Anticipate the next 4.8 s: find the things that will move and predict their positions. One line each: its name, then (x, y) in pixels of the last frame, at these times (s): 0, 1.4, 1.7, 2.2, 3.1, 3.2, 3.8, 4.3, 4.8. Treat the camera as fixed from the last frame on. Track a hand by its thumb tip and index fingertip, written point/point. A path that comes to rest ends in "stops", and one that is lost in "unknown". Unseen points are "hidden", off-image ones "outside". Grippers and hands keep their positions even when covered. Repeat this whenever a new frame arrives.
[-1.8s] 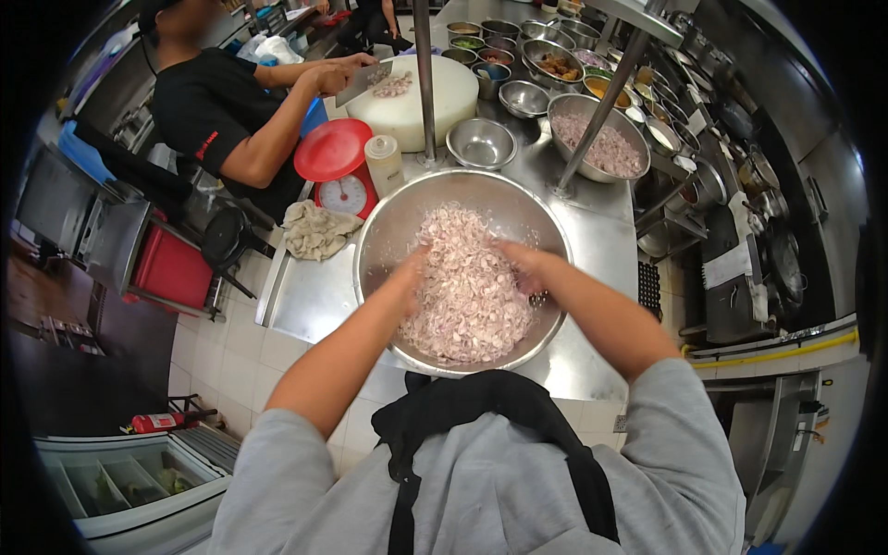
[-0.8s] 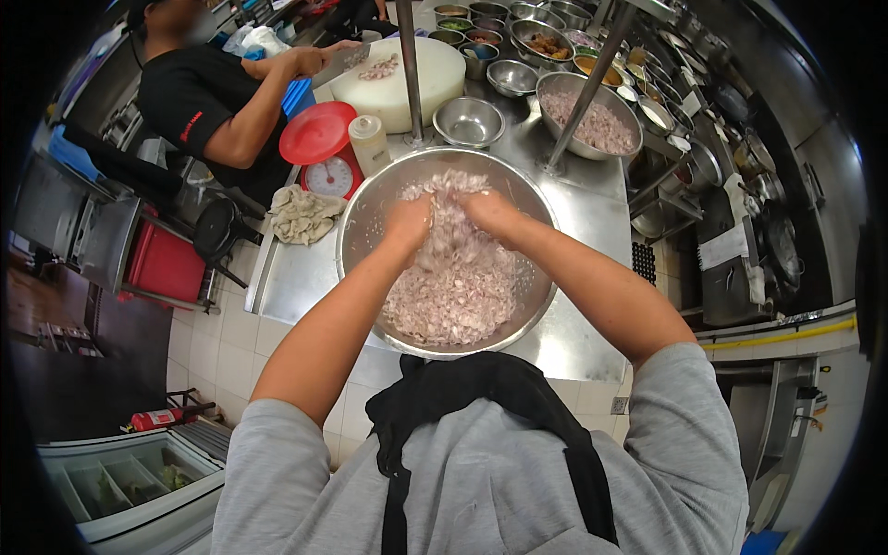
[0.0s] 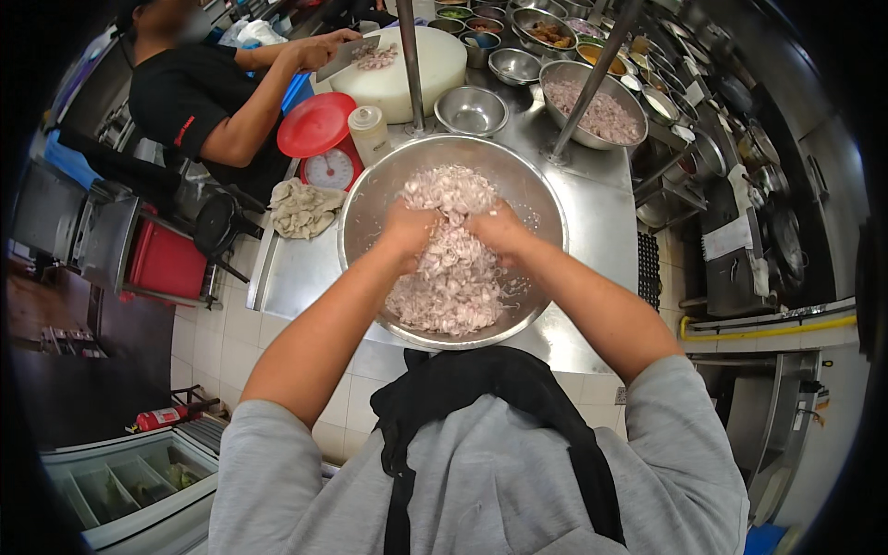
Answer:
pile of sliced shallots: (448, 253) (439, 243) (434, 245) (446, 231) (444, 240) (442, 245) (461, 252) (454, 244) (451, 256)
left hand: (445, 215)/(439, 205) (417, 198)/(410, 196) (390, 226)/(396, 229) (423, 266)/(447, 268) (396, 197)/(412, 216) (410, 203)/(439, 227) (438, 234)/(425, 229) (455, 243)/(452, 251) (448, 218)/(435, 208)
right hand: (462, 221)/(457, 214) (453, 199)/(449, 186) (462, 237)/(469, 225) (434, 272)/(427, 273) (462, 195)/(473, 192) (454, 205)/(454, 217) (458, 218)/(445, 203) (469, 251)/(488, 259) (481, 219)/(477, 206)

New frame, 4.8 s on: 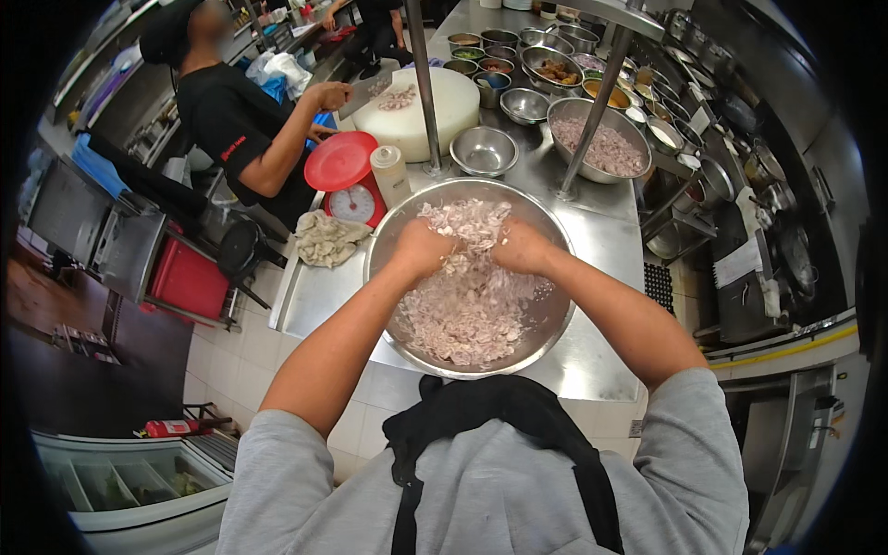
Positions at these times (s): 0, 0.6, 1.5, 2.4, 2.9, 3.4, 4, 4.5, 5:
pile of sliced shallots: (466, 286) (464, 289) (472, 283) (463, 284) (461, 287) (455, 269) (460, 285) stops
left hand: (464, 250)/(453, 241) (430, 260)/(454, 274) (458, 221)/(446, 235) (453, 220)/(447, 239) (440, 259)/(431, 265) (457, 250)/(456, 271) (453, 241)/(436, 256) (447, 240)/(440, 241) (462, 261)/(462, 272)
right hand: (495, 252)/(491, 240) (461, 246)/(468, 233) (485, 205)/(480, 207) (484, 228)/(481, 223) (507, 264)/(504, 269) (462, 272)/(466, 278) (489, 226)/(496, 238) (491, 276)/(468, 302) (462, 265)/(447, 274)

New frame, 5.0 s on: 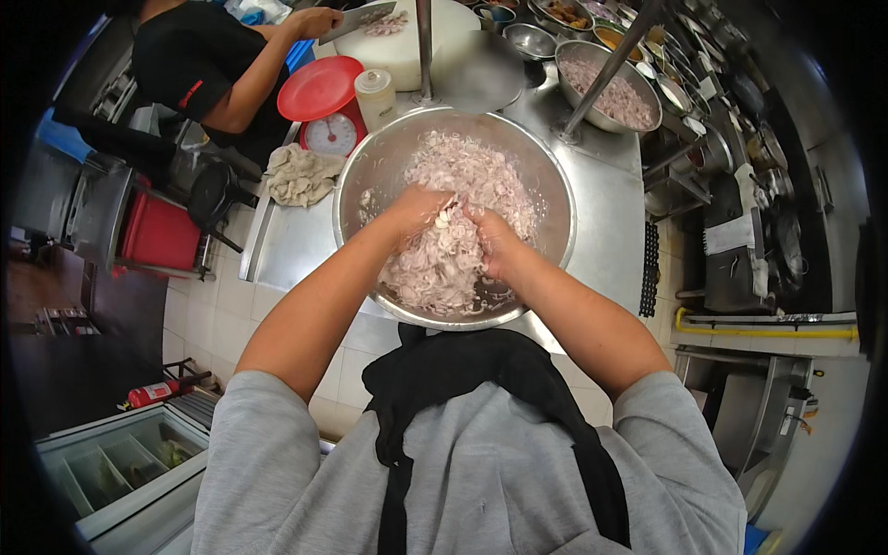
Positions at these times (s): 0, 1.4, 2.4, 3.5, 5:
left hand: (458, 200)/(456, 212) (454, 191)/(474, 209) (429, 196)/(415, 182) (428, 169)/(411, 190) (423, 184)/(400, 189)
right hand: (458, 204)/(440, 213) (456, 201)/(447, 216) (501, 200)/(496, 203) (485, 181)/(489, 190) (490, 192)/(504, 195)

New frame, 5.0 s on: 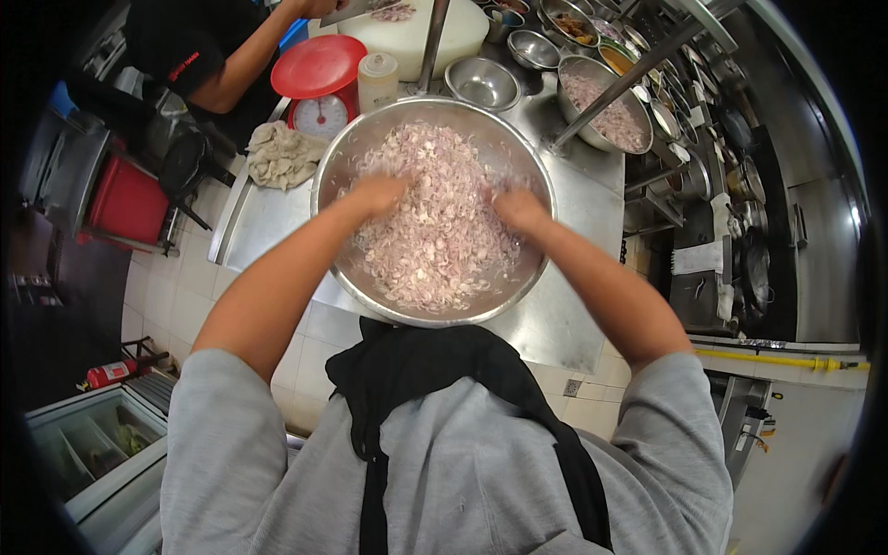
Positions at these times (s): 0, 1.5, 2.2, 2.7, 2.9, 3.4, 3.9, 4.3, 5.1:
pile of sliced shallots: (434, 216) (441, 215) (446, 223) (441, 209) (438, 222) (428, 235) (439, 226) (444, 222) (458, 253)
left hand: (420, 180)/(393, 181) (426, 204)/(428, 220) (448, 140)/(425, 168) (417, 259)/(409, 237) (410, 281)/(396, 248) (451, 288)/(464, 266) (436, 283)/(457, 267) (431, 270)/(450, 260) (457, 295)/(477, 278)
right hand: (484, 198)/(496, 203) (410, 256)/(401, 249) (488, 159)/(475, 154) (451, 236)/(446, 229) (484, 210)/(477, 209) (384, 160)/(392, 159) (435, 167)/(433, 161) (487, 248)/(509, 221) (417, 227)/(412, 225)

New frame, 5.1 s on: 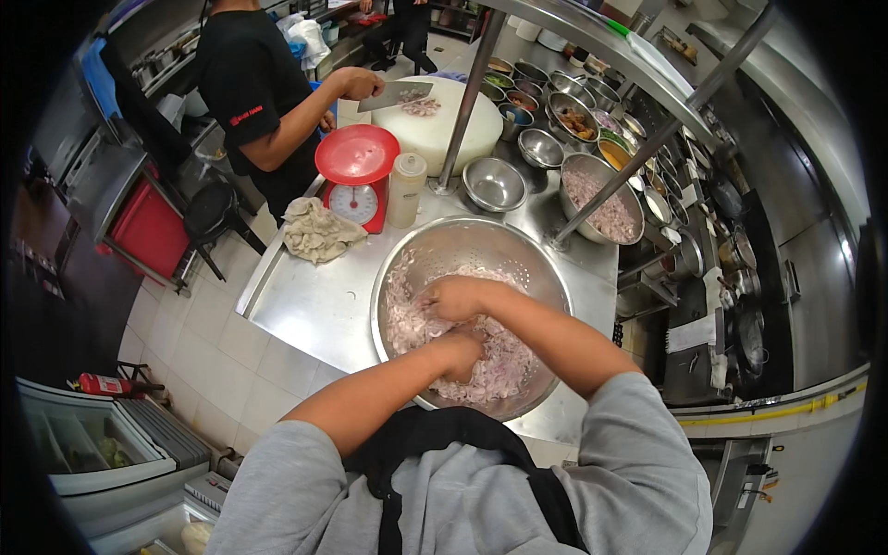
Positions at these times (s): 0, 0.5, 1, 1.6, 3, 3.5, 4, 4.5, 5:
pile of sliced shallots: (465, 337) (459, 330) (466, 340) (473, 330) (482, 324) (465, 320) (474, 323) (471, 320) (467, 323)
left hand: (462, 375)/(480, 360) (460, 371)/(482, 362) (487, 371)/(487, 364) (483, 364)/(486, 359) (487, 283)/(478, 265) (453, 274)/(470, 293) (480, 270)/(466, 273) (438, 290)/(446, 304) (462, 286)/(468, 289)
right hand: (430, 312)/(425, 309) (427, 262)/(430, 260) (421, 295)/(415, 293) (457, 287)/(454, 283) (511, 280)/(504, 265) (482, 286)/(463, 299) (507, 271)/(502, 268) (507, 309)/(507, 325) (486, 302)/(482, 298)

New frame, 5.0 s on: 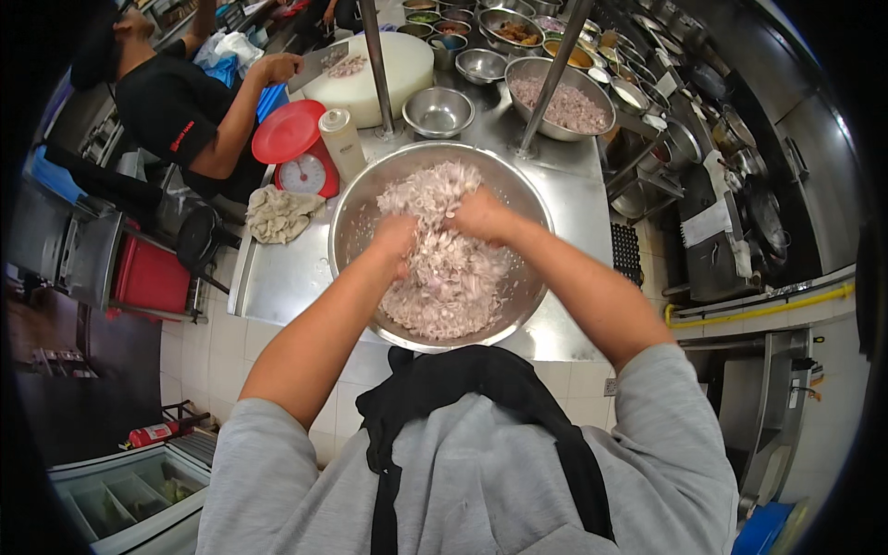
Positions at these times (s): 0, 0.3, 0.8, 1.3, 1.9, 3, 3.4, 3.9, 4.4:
pile of sliced shallots: (440, 254) (438, 257) (449, 239) (441, 251) (444, 229) (443, 227) (440, 239) (442, 244) (441, 251)
left hand: (424, 218)/(433, 219) (413, 217)/(415, 221) (419, 241)/(426, 243) (402, 214)/(398, 211) (407, 232)/(400, 223) (415, 266)/(438, 268) (413, 231)/(418, 233) (410, 263)/(393, 256) (401, 283)/(394, 275)
right hand: (451, 227)/(449, 224) (440, 194)/(438, 190) (430, 251)/(436, 251) (441, 217)/(458, 216) (430, 254)/(426, 251) (434, 273)/(425, 283) (449, 230)/(447, 224) (424, 216)/(432, 186) (450, 208)/(450, 196)

